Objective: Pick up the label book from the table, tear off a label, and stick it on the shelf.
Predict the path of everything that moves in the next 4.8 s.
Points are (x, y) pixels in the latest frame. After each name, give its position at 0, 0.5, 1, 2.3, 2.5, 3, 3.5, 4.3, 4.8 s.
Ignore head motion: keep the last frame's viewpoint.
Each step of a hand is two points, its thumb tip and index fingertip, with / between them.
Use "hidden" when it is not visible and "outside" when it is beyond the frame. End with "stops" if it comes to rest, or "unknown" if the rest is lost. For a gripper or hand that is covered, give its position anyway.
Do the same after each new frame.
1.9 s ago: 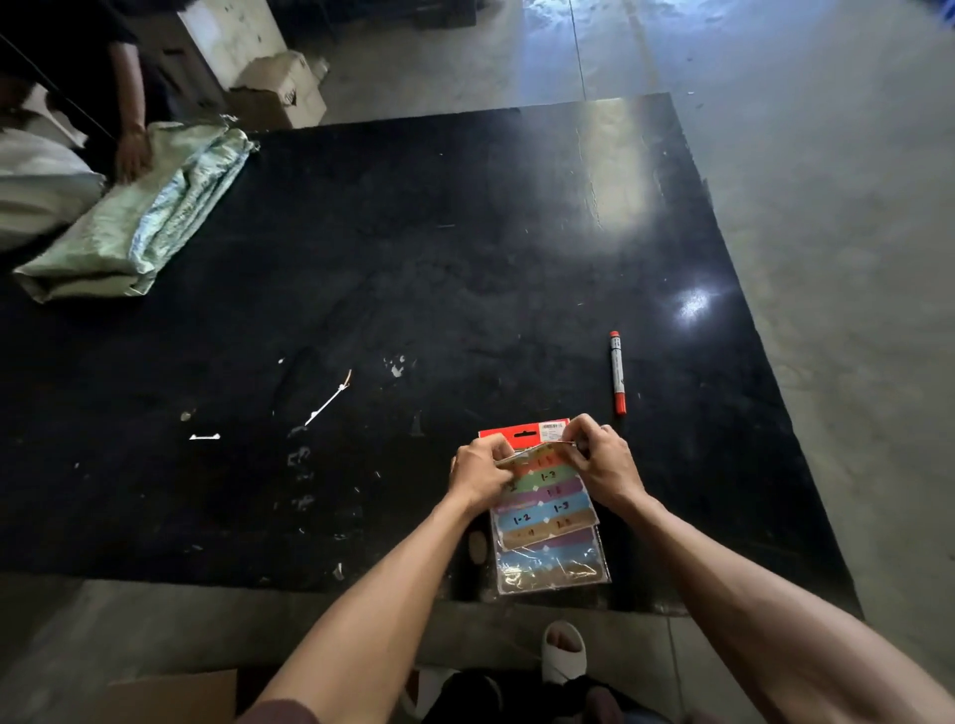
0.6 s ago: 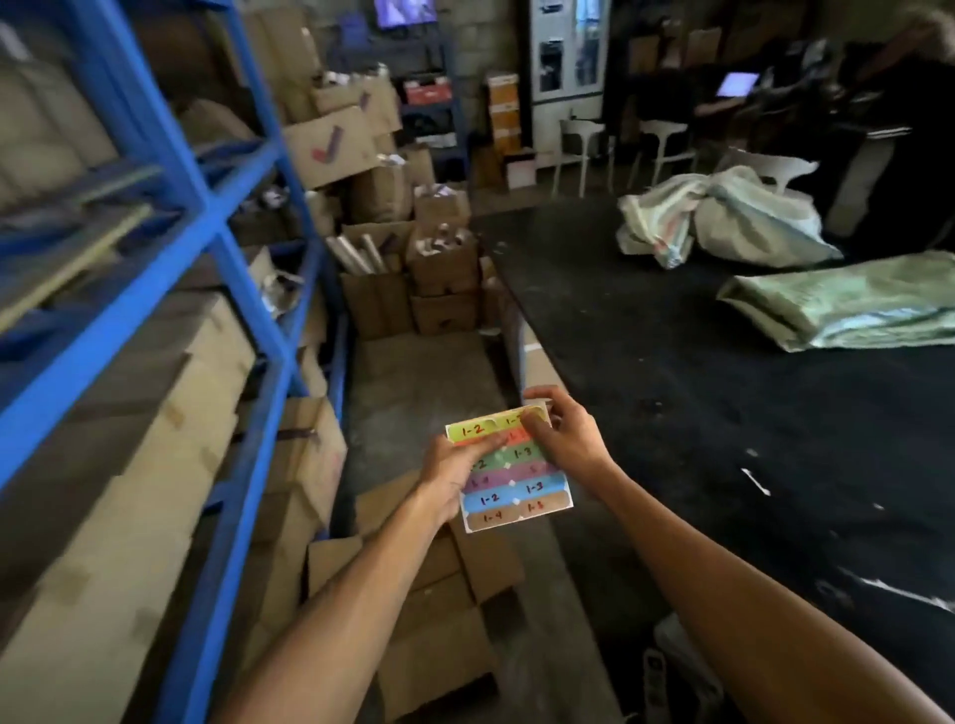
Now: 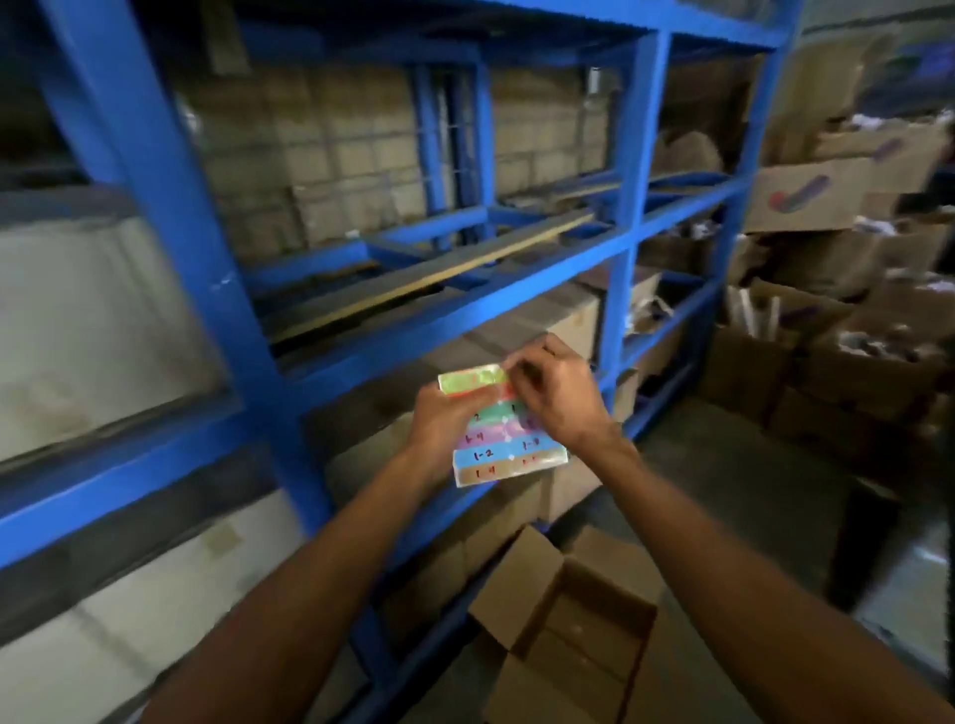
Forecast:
multicolored label sheet: (501, 427) (275, 359) outside outside outside outside outside outside outside
lime green 1-2 label: (464, 381) (207, 303) outside outside outside outside outside outside outside
left hand: (502, 397)/(496, 394) (272, 319)/(261, 305) outside outside outside outside outside outside outside
right hand: (519, 371)/(509, 368) (253, 295)/(261, 296) outside outside outside outside outside outside outside

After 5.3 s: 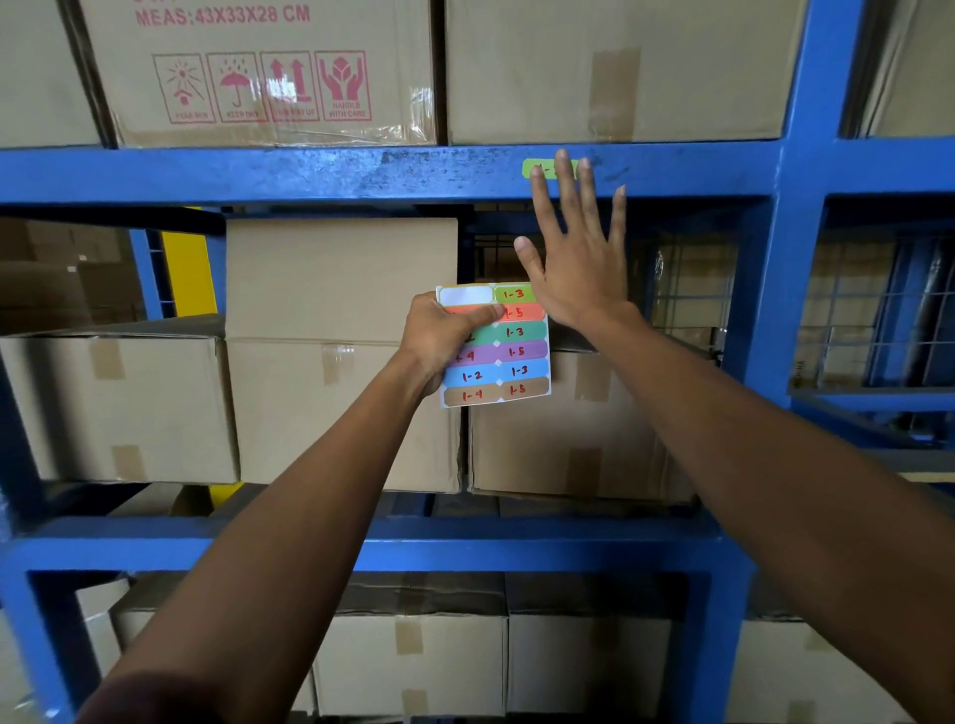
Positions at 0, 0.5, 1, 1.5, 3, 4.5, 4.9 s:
multicolored label sheet: (495, 343) (514, 372) (633, 374) (853, 337) (942, 318) (915, 335) (920, 335)
lime green 1-3 label: (516, 294) (532, 318) (660, 316) (908, 275) outside outside outside
orange 1-5 label: (521, 313) (538, 337) (656, 336) (881, 298) outside (949, 303) (954, 304)
left hand: (499, 310)/(482, 305) (514, 339)/(499, 333) (634, 340)/(614, 336) (861, 303)/(815, 299) outside/(923, 288) (930, 304)/(896, 303) (940, 304)/(898, 304)
right hand: (524, 240)/(543, 174) (571, 295)/(564, 289) (683, 311)/(685, 316) (920, 268)/(924, 274) outside outside outside

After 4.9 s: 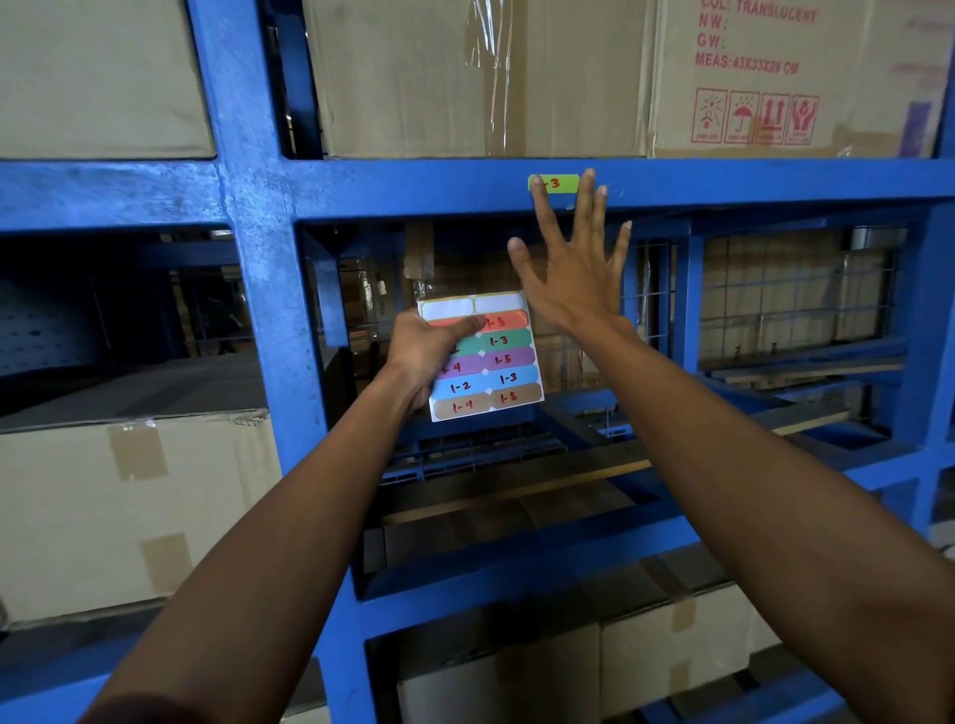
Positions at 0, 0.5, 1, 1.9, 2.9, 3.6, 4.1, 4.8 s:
multicolored label sheet: (482, 355) (453, 375) (299, 415) outside outside outside outside outside
orange 1-4 label: hidden hidden (282, 382) outside outside (34, 723) (41, 713) (43, 714)
orange 1-5 label: (503, 321) (475, 333) hidden hidden outside outside outside outside
left hand: (482, 323)/(467, 324) (449, 341)/(437, 339) (257, 355)/(287, 370) outside outside outside outside outside
right hand: (514, 241)/(541, 184) (514, 264)/(507, 246) (298, 381)/(303, 359) outside (26, 680)/(22, 683) (50, 720)/(59, 719) (45, 718)/(67, 711) (46, 715)/(64, 711)

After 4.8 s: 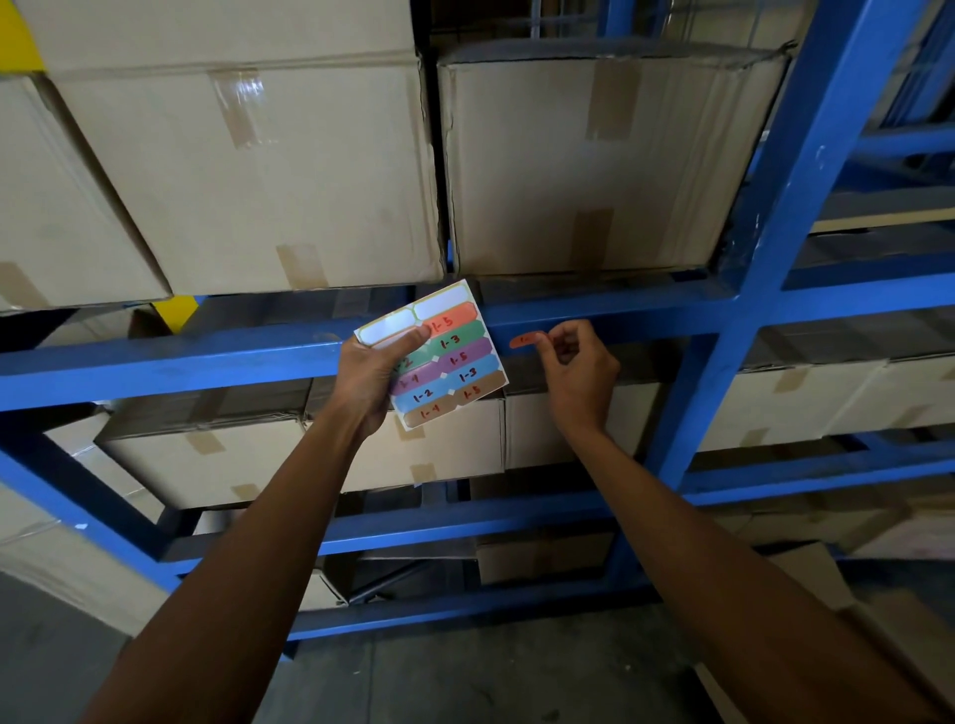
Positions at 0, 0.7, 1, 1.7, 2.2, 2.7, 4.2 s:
multicolored label sheet: (433, 354) (430, 351) (416, 347) (406, 340) (428, 357) (541, 383) (863, 371)
orange 1-5 label: (451, 318) (444, 312) (430, 307) (422, 303) (448, 317) (569, 343) (953, 291)
left hand: (420, 334)/(417, 324) (415, 329)/(413, 317) (402, 326)/(398, 315) (394, 320)/(394, 310) (414, 333)/(415, 321) (539, 352)/(532, 337) (871, 335)/(852, 340)
right hand: (540, 338)/(550, 338) (538, 335)/(573, 320) (527, 373)/(537, 343) (502, 377)/(554, 334) (545, 378)/(555, 331) (608, 350)/(603, 321) outside

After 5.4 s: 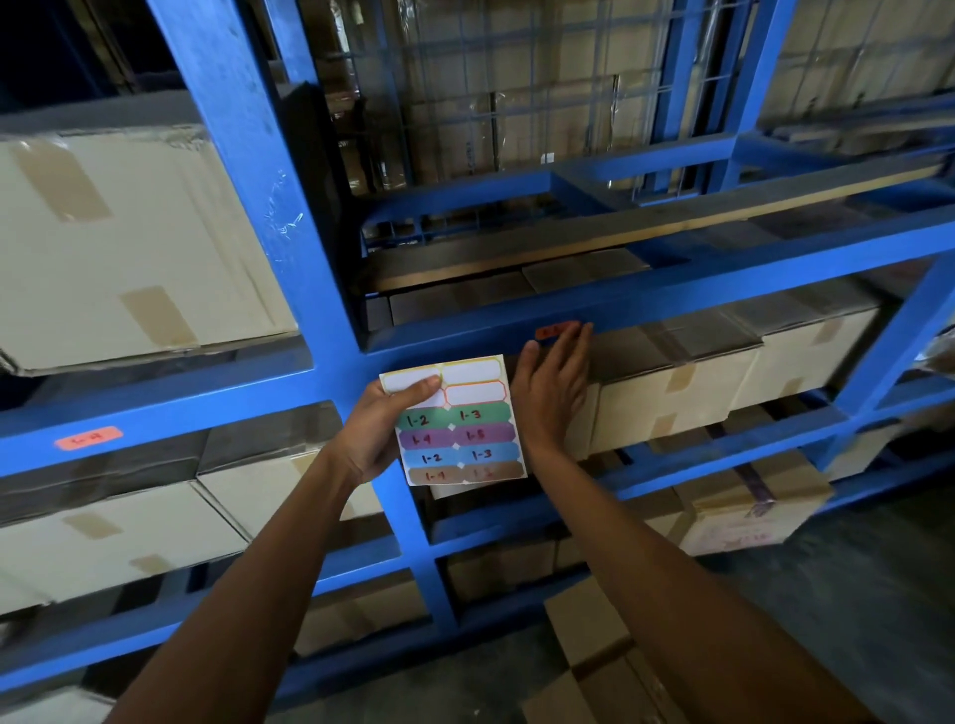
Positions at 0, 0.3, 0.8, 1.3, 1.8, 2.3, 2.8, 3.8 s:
multicolored label sheet: (454, 421) (430, 421) (434, 404) (427, 442) (561, 486) outside hidden hidden
left hand: (435, 382)/(451, 379) (412, 379)/(427, 373) (411, 366)/(422, 362) (406, 401)/(411, 402) (553, 451)/(555, 440) (739, 723)/outside outside unknown
right hand: (533, 345)/(577, 325) (507, 311)/(572, 324) (512, 306)/(573, 325) (537, 323)/(577, 319) (611, 447)/(597, 463) outside unknown

